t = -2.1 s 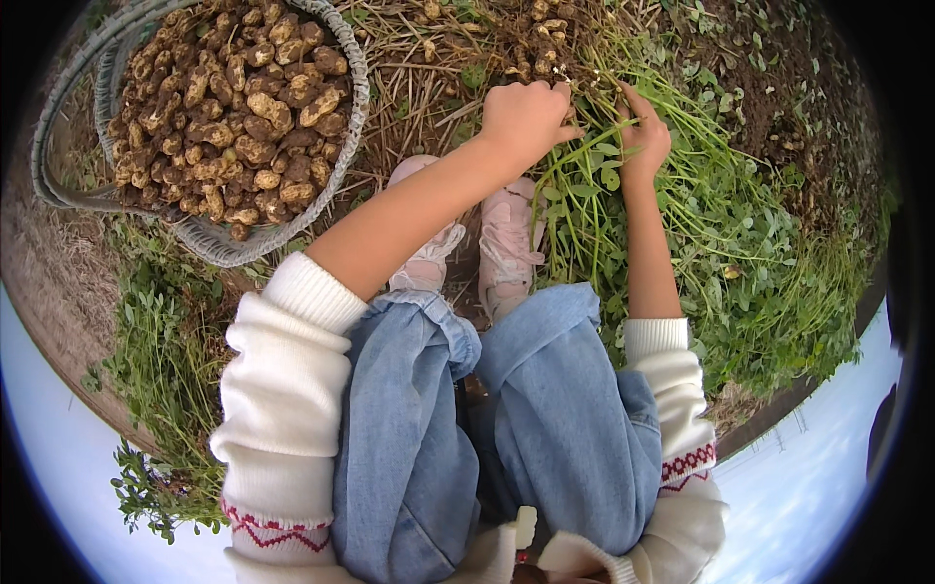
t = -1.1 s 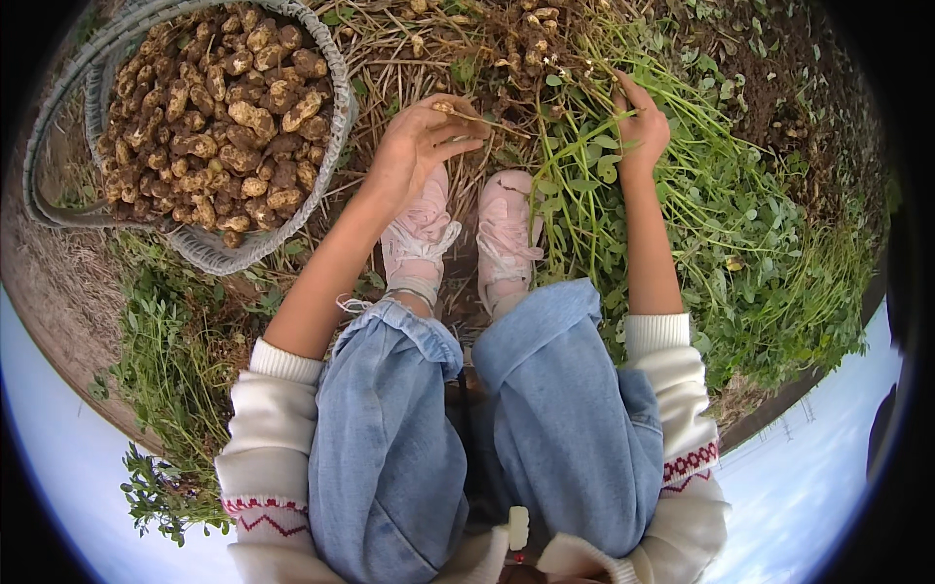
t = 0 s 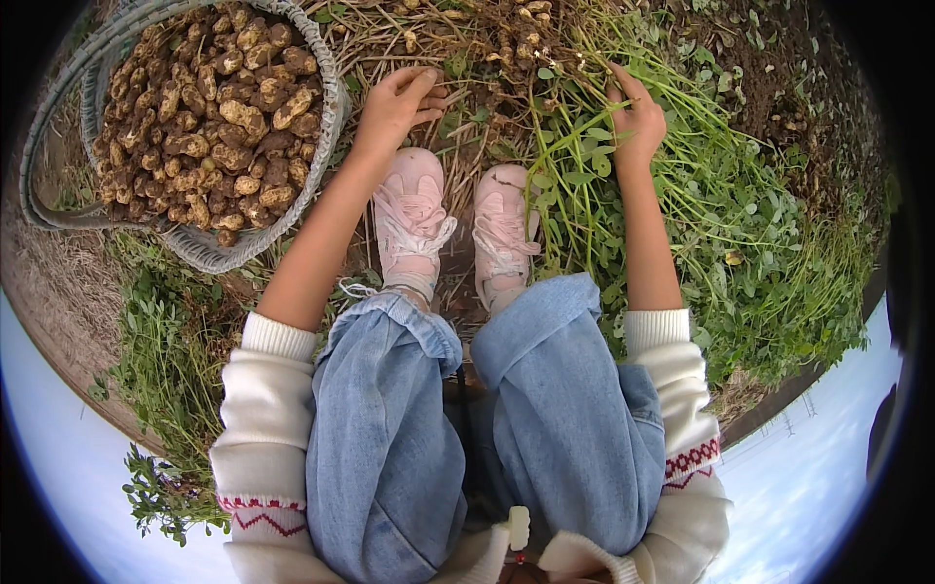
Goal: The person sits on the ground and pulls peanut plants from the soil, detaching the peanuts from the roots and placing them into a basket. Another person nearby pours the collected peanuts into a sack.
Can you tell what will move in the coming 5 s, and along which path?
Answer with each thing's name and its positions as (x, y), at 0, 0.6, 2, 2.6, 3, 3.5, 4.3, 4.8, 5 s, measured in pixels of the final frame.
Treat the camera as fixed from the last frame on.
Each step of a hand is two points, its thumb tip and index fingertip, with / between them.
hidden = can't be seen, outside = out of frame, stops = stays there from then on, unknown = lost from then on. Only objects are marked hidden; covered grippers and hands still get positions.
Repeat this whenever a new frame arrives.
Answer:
handful of peanut pods: hidden hidden hidden (482, 103) (433, 165) (449, 172) (466, 180) (427, 177) (424, 164)
left hand: (435, 75)/(439, 77) (465, 116)/(467, 92) (475, 113)/(479, 91) (499, 118)/(492, 99) (452, 175)/(459, 153) (410, 215)/(424, 179) (472, 196)/(465, 179) (440, 188)/(429, 174) (420, 171)/(407, 161)

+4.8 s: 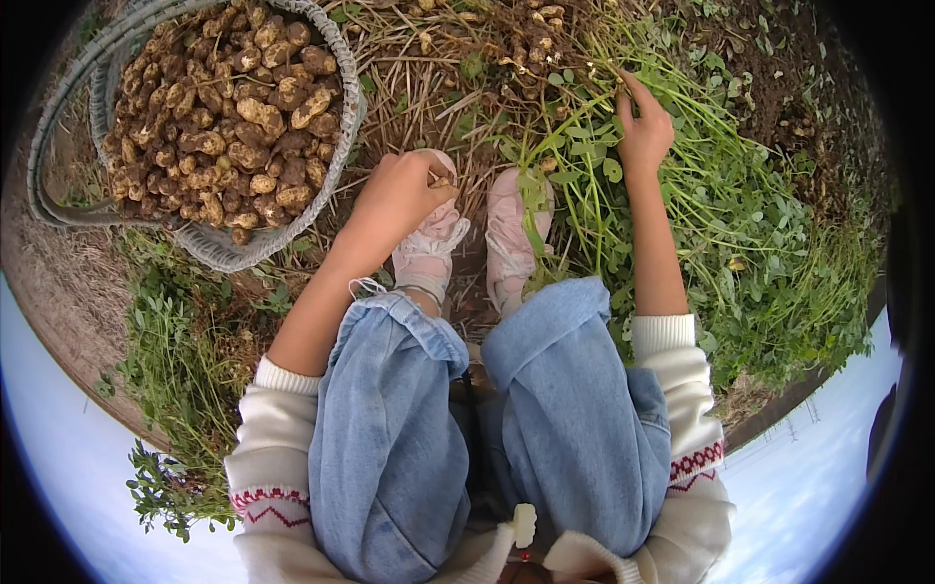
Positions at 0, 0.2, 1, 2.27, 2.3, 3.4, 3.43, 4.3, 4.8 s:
handful of peanut pods: (440, 180) (436, 167) hidden hidden hidden (467, 172) (464, 171) hidden hidden
left hand: (452, 191)/(441, 177) (432, 173)/(419, 163) (432, 235)/(459, 200) (535, 177)/(543, 156) (535, 176)/(543, 156) (483, 190)/(474, 172) (481, 186)/(470, 168) (468, 200)/(487, 169) (148, 183)/(125, 141)

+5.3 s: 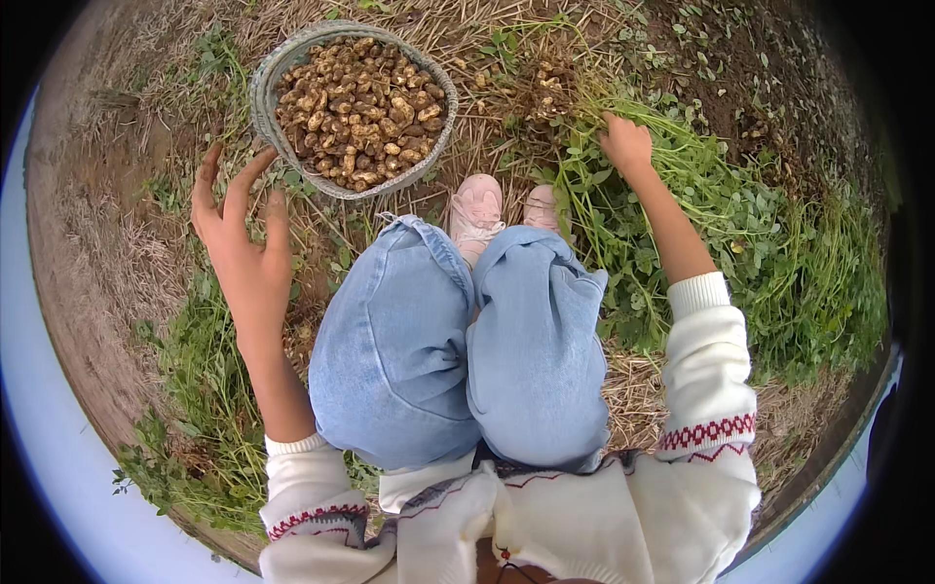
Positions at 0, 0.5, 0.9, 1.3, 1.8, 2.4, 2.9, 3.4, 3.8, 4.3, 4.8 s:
leafy peanut plant with roots: (606, 143) (744, 163) (810, 201) (887, 245) hidden (629, 107) (590, 131) (589, 141) (595, 135) (611, 146) (662, 123)
left hand: (275, 190)/(266, 153) (272, 285)/(259, 232) (355, 316)/(365, 260) (756, 237)/(780, 177) (621, 136)/(625, 111) (496, 100)/(512, 102) (496, 93)/(517, 94) (509, 100)/(514, 103) (532, 109)/(539, 105) (555, 92)/(554, 105) (549, 103)/(537, 107)
right hand: (601, 137)/(604, 118) (795, 147)/(813, 116) unknown

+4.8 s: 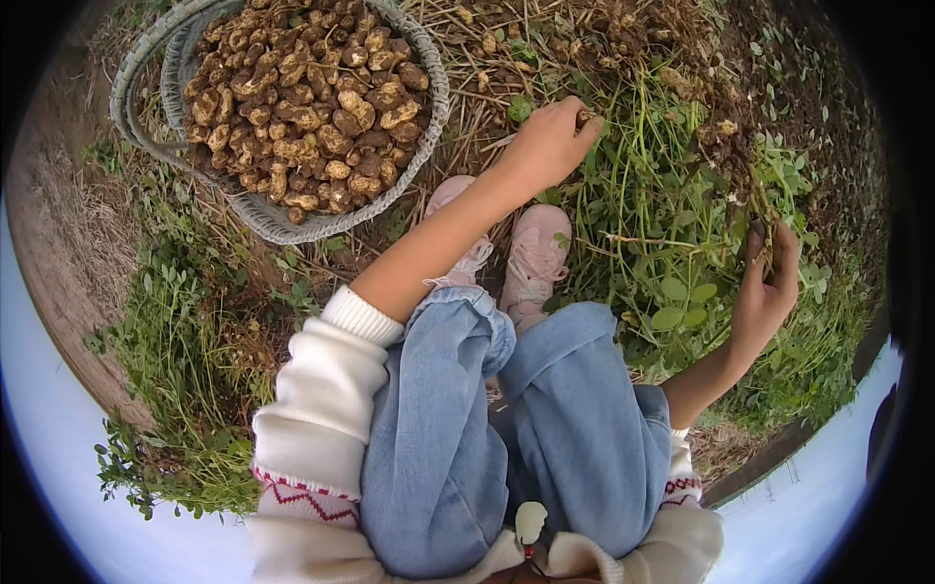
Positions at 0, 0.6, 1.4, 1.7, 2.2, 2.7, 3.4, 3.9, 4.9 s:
leafy peanut plant with roots: (738, 219) (680, 199) (636, 198) (625, 191) (672, 187) (626, 210) (635, 216) (676, 208) (688, 233)
peanut pod: hidden hidden (559, 128) (531, 143) hidden hidden hidden hidden hidden
left hand: (601, 125)/(580, 116) (414, 98)/(424, 42) (556, 149)/(558, 141) (551, 148)/(544, 134) (322, 91)/(313, 32) (567, 137)/(591, 109) (531, 60)/(521, 35) (265, 100)/(258, 51) (617, 103)/(652, 99)
right hand: (759, 239)/(769, 216) (694, 219)/(704, 192) (662, 227)/(661, 194) (643, 212)/(650, 181) (685, 199)/(697, 179) (643, 230)/(639, 202) (657, 236)/(653, 208) (692, 231)/(705, 207) (701, 237)/(696, 211)

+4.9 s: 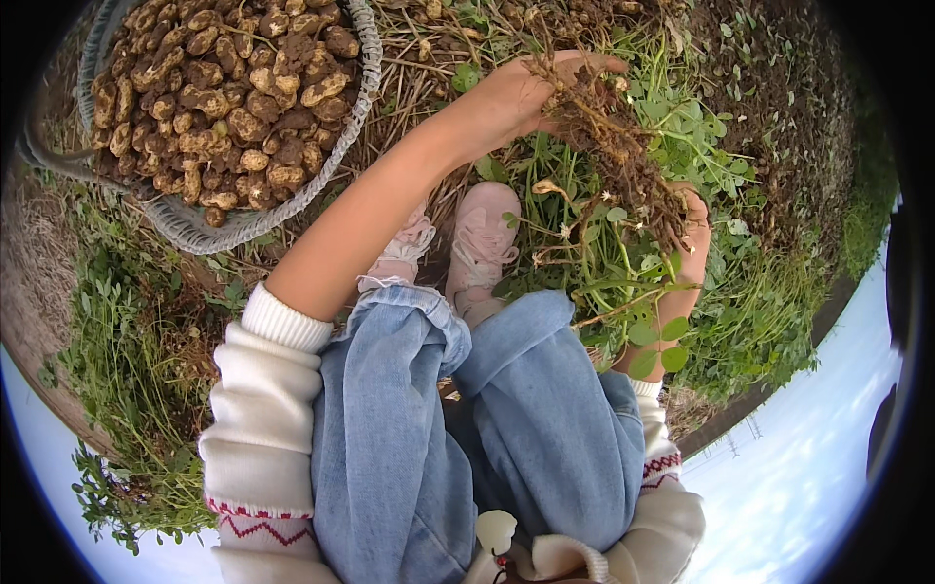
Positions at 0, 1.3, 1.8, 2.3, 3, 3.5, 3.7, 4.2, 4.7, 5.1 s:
leafy peanut plant with roots: (650, 212) (661, 203) (681, 218) (585, 201) (647, 173) (788, 204) hidden hidden outside (163, 562)
left hand: (584, 71)/(622, 68) (465, 111)/(486, 85) (513, 144)/(544, 114) (441, 103)/(483, 102) (483, 93)/(519, 80) (565, 320)/(575, 144) (572, 579)/(586, 55) unknown
right hand: (666, 217)/(658, 187) (673, 217)/(688, 193) (700, 228)/(709, 204) (613, 229)/(611, 196) (687, 145)/(673, 119) unknown

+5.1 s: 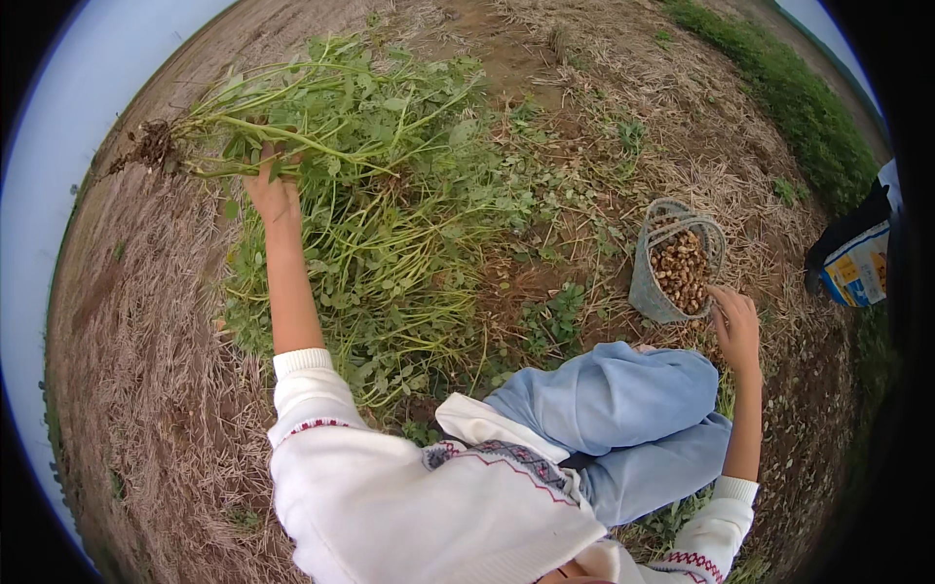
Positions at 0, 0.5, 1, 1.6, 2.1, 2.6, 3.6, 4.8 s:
leafy peanut plant with roots: (299, 131) (318, 215) (488, 196) hidden hidden hidden hidden hidden
leafy peanut plant with roots: hidden hidden (711, 401) (711, 401) (718, 390) (717, 381) (714, 397) (704, 393)
left hand: (266, 145)/(259, 136) (238, 281)/(241, 275) (546, 173)/(538, 163) (721, 341)/(712, 348) (696, 339)/(694, 345) (686, 339)/(685, 343) (680, 340)/(683, 345) (709, 327)/(709, 320)
right hand: (717, 307)/(713, 287) (767, 389)/(767, 379) (729, 429)/(730, 424) (710, 370)/(722, 374) (722, 386)/(721, 390) (722, 383)/(725, 380) (719, 397)/(715, 403) (704, 395)/(701, 402)

